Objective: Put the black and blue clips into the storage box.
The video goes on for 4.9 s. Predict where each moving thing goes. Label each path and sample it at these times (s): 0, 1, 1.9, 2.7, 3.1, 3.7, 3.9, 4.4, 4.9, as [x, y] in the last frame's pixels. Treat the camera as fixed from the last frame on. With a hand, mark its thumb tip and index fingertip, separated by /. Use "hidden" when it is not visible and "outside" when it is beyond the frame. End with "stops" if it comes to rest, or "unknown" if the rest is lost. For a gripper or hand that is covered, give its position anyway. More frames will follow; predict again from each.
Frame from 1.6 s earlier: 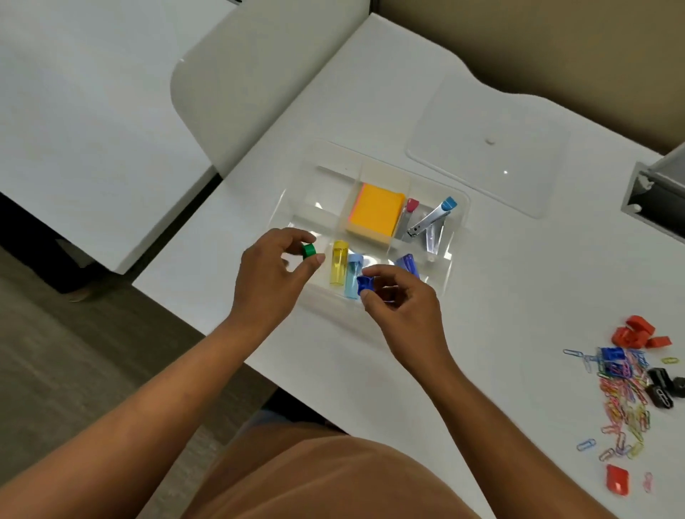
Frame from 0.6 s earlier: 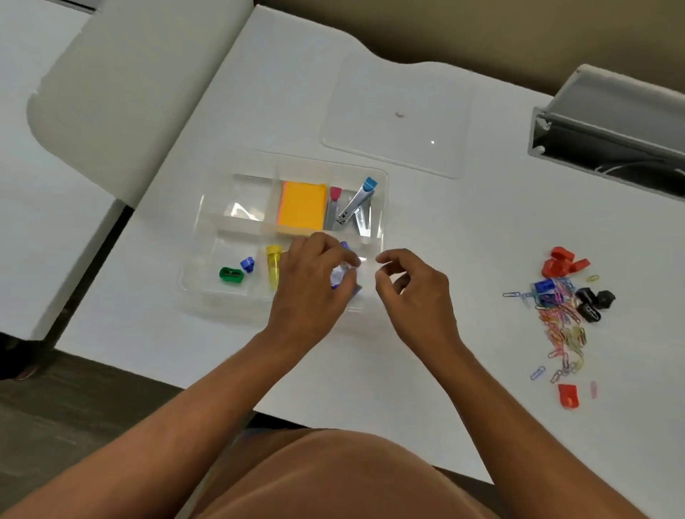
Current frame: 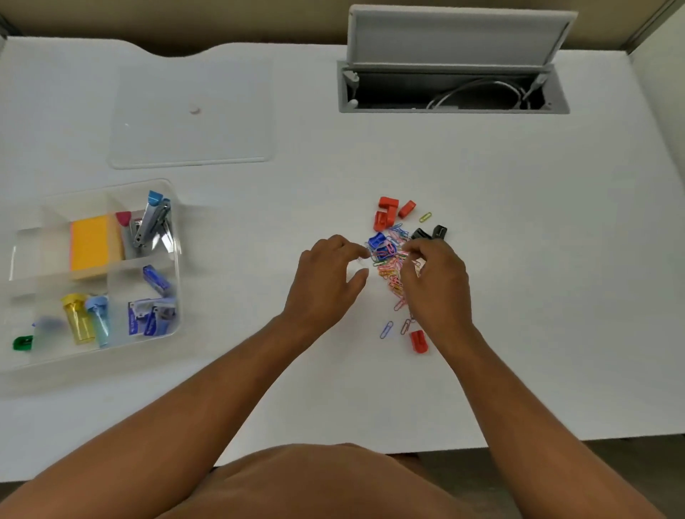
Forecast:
blue pencil sharpener: [383, 253] [383, 253] [389, 265] [368, 259] [357, 255] [335, 270] [309, 266] [159, 283] [2, 302]
blue pencil sharpener: [377, 242] [377, 242] [377, 242] [377, 242] [377, 242] [376, 240] [324, 267] [166, 282] [24, 294]
black pencil sharpener: hidden [369, 255] [349, 258] [352, 254] [345, 257] [321, 265] [298, 267] [150, 288] [3, 333]
left hand: [366, 267]/[367, 251] [384, 256]/[376, 239] [361, 264]/[357, 245] [367, 256]/[363, 243] [366, 259]/[359, 249] [337, 265]/[333, 254] [310, 265]/[304, 255] [146, 290]/[142, 273] outside
right hand: [408, 259]/[406, 244] [404, 264]/[406, 243] [377, 276]/[376, 246] [366, 265]/[372, 254] [373, 259]/[379, 236] [373, 245]/[374, 228] [324, 270]/[311, 250] [150, 292]/[140, 277] outside

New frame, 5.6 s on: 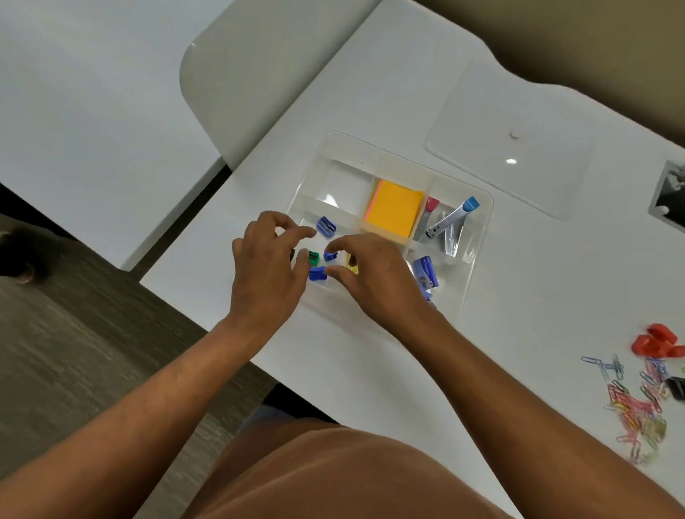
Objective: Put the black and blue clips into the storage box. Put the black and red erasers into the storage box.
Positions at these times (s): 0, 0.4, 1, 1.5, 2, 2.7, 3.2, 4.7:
black pencil sharpener: [676, 387] [676, 387] [676, 387] [680, 393] [654, 418] [640, 410] [523, 346] [304, 268]
red pencil sharpener: [634, 492] [634, 492] [634, 492] [634, 492] [634, 492] [653, 451] [537, 371] [320, 240]
left hand: [305, 254]/[307, 232] [460, 316]/[469, 293] [654, 434]/[664, 413] [665, 416]/[666, 402] outside/[675, 409] [672, 429]/[666, 417] [549, 358]/[538, 337] [580, 349]/[591, 343]
right hand: [324, 266]/[326, 250] [484, 307]/[480, 300] outside outside [664, 454]/outside [668, 448]/[672, 437] [552, 364]/[552, 354] [609, 353]/[609, 339]

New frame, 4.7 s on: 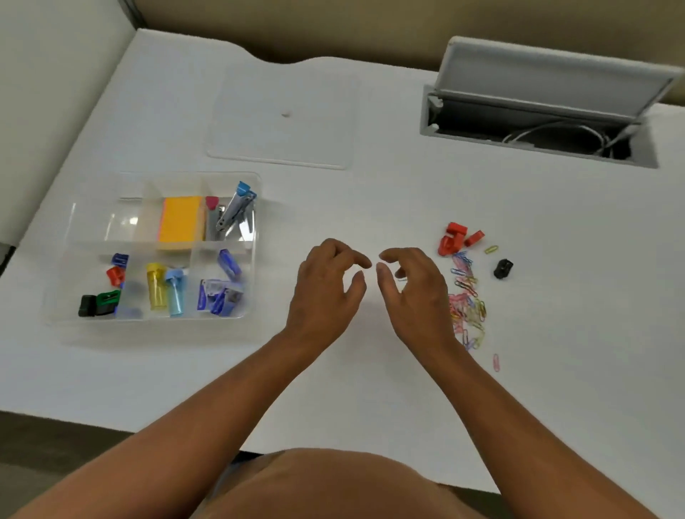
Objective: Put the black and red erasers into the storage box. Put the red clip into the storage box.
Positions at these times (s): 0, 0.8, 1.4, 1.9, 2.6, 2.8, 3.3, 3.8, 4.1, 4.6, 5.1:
black pencil sharpener: [503, 269] [506, 275] hidden hidden [410, 296] [320, 295] hidden hidden hidden [116, 284] [116, 284]
red pencil sharpener: [445, 245] [451, 246] [431, 256] [386, 258] [313, 261] [192, 273] [73, 270] [78, 268] [101, 278] stops
red pencil sharpener: [473, 239] [473, 239] [479, 244] [512, 266] [394, 263] [295, 263] [147, 264] [131, 278] [122, 286] [109, 298] [109, 298]
red pencil sharpener: [457, 242] [457, 242] [457, 242] [414, 248] [341, 258] [224, 262] [154, 265] [90, 267] [113, 261] stops
left hand: [358, 272]/[364, 263] [466, 253]/[452, 230] [439, 261]/[447, 245] [476, 241]/[464, 236] [344, 252]/[332, 255] [217, 259]/[205, 263] [75, 260]/[69, 262] [81, 271]/[65, 258] [108, 282]/[92, 259] [175, 281]/[167, 256] [405, 288]/[398, 250]
right hand: [381, 266]/[381, 254] [502, 276]/[514, 258] [480, 245]/[481, 233] [519, 257]/[515, 249] [398, 259]/[390, 255] [289, 257]/[288, 253] [119, 256]/[127, 255] [84, 253]/[101, 253] [106, 280]/[89, 259] [194, 261]/[181, 236] [462, 248]/[455, 239]

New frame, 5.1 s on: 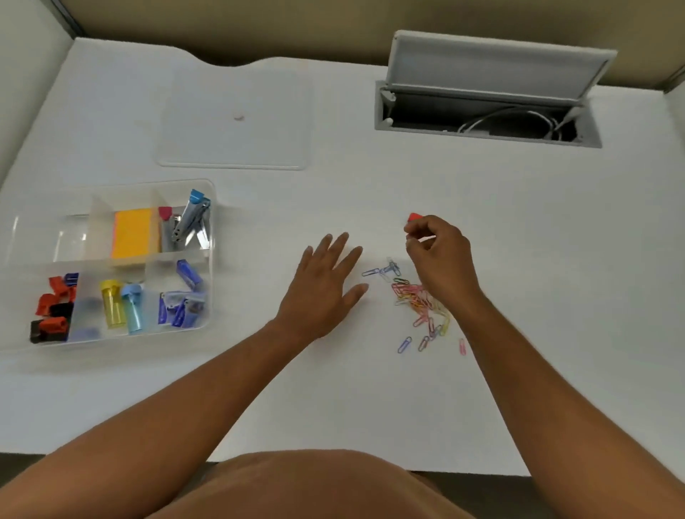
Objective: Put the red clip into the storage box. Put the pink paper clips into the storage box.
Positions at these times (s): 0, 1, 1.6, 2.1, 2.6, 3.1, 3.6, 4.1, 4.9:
red pencil sharpener: [414, 219] [347, 243] [88, 296] [47, 301] [47, 298] [48, 294] hidden hidden hidden
bunch of pink paper clips: hidden hidden hidden hidden hidden hidden [410, 290] [418, 286] [385, 293]
bunch of colored paper clips: [418, 300] [418, 300] [418, 300] [418, 300] [418, 300] [418, 300] [418, 300] [418, 300] [408, 286]
left hand: [363, 283]/[355, 246] [314, 289]/[310, 264] outside outside [90, 295]/[80, 268] [325, 300]/[335, 275] [379, 320]/[382, 294] [411, 291]/[424, 294] [391, 299]/[391, 287]
right hand: [413, 238]/[405, 230] [335, 250]/[338, 238] [67, 291]/[71, 291] [46, 307]/[32, 298] [102, 286]/[96, 284] [361, 279]/[352, 271] [420, 304]/[429, 282] [426, 294]/[419, 287] [414, 296]/[407, 283]

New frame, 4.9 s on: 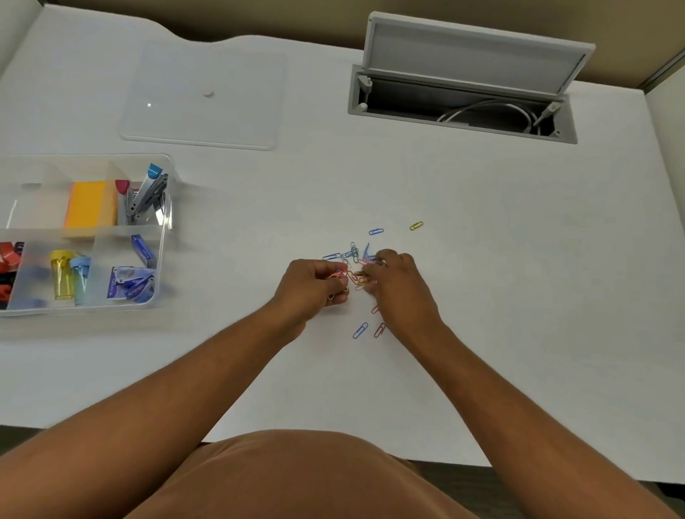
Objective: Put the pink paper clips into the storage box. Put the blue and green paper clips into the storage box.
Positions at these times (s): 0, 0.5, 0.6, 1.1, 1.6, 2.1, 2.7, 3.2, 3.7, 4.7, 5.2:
bunch of pink paper clips: [340, 277] [330, 272] [319, 265] [172, 235] outside [20, 209] stops
bunch of colored paper clips: [366, 272] [373, 265] [373, 260] [208, 221] outside [20, 213] stops
small bunch of paper clips: hidden hidden hidden hidden hidden hidden hidden [352, 271] [357, 280] [346, 303] [307, 276]
bunch of pink and mixed paper clips: hidden hidden hidden hidden hidden hidden hidden [379, 295] [366, 283] [362, 298] [340, 273]
left hand: [344, 283]/[346, 271] [332, 277]/[333, 267] [322, 271]/[323, 262] [164, 237]/[168, 226] outside outside [133, 226]/[141, 206] [336, 286]/[335, 249] [349, 300]/[351, 264] [331, 296]/[333, 297] [309, 284]/[310, 273]
right hand: [371, 283]/[365, 269] [379, 266]/[376, 257] [371, 267]/[374, 255] [198, 227]/[201, 218] outside [7, 180]/[9, 181] [161, 202]/[145, 195] [398, 244]/[415, 226] [371, 297]/[373, 268] [372, 301]/[367, 303] [348, 282]/[349, 275]

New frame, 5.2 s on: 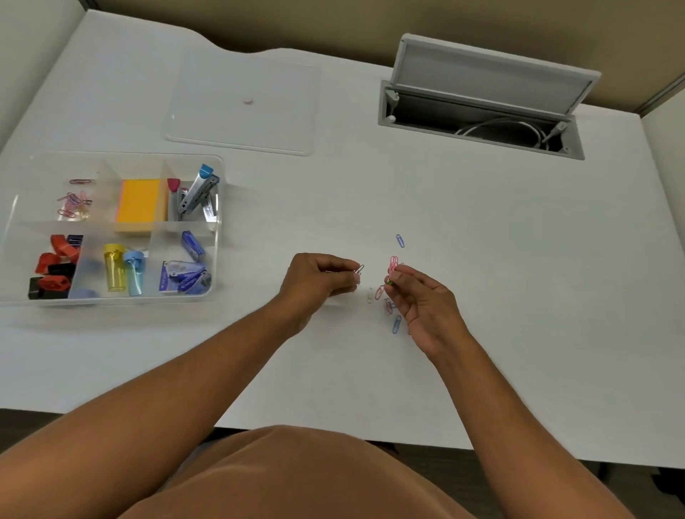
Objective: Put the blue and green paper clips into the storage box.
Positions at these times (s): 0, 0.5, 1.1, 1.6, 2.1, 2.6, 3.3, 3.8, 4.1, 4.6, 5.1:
small bunch of paper clips: [359, 271] [154, 204] [20, 176] [26, 182] [33, 188] hidden hidden hidden hidden hidden hidden
bunch of pink and mixed paper clips: [392, 269] [198, 201] [20, 170] [27, 181] [35, 192] hidden hidden hidden hidden hidden hidden
small bunch of paper clips: hidden hidden hidden hidden hidden [387, 308] [387, 308] [392, 312] [388, 314] [376, 302] [333, 265]
bunch of blue and green paper clips: hidden hidden hidden hidden hidden hidden [416, 316] [407, 307] [401, 312] [406, 310] [383, 269]
left hand: [356, 280]/[358, 269] [171, 215]/[163, 202] [35, 183]/[34, 171] [44, 186]/[51, 170] [259, 250]/[266, 225] [384, 327]/[374, 279] [384, 324]/[377, 289] [381, 320]/[392, 302] [367, 318]/[376, 323] [368, 301]/[377, 298] [331, 272]/[328, 264]
right hand: [393, 278]/[393, 271] [225, 215]/[221, 206] [55, 174]/[55, 169] [68, 173]/[63, 169] [342, 232]/[333, 225] [388, 276]/[389, 252] [403, 332]/[424, 300] [396, 320]/[400, 293] [404, 326]/[396, 316] [409, 307]/[409, 299] [384, 275]/[384, 264]

